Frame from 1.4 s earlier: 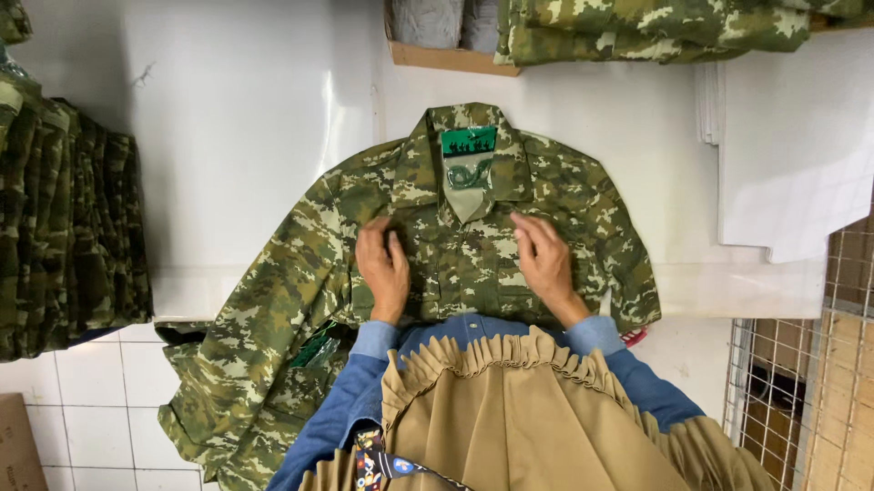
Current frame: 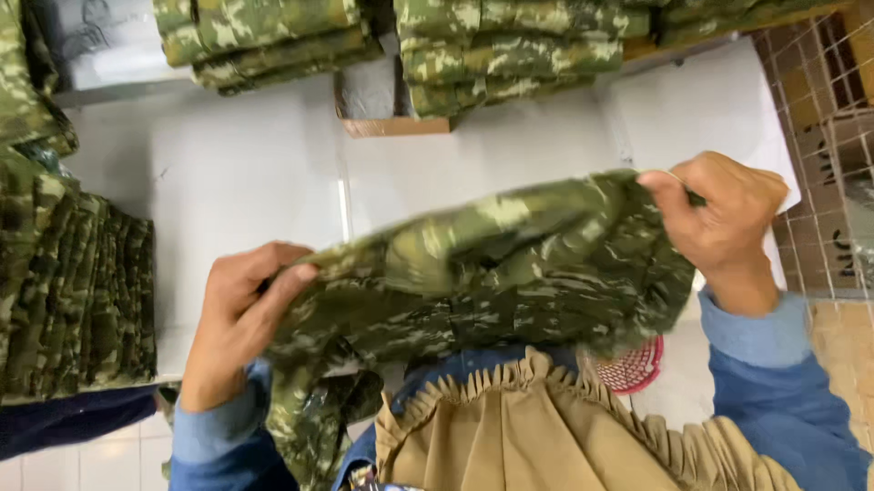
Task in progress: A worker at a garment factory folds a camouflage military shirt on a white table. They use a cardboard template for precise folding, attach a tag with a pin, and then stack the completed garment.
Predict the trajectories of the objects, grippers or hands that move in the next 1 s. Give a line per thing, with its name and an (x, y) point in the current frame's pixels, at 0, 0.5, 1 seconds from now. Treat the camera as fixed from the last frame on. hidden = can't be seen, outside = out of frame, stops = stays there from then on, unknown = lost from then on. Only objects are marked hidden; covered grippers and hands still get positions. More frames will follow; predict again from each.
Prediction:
camouflage military shirt: (478, 280) (535, 303) (621, 339)

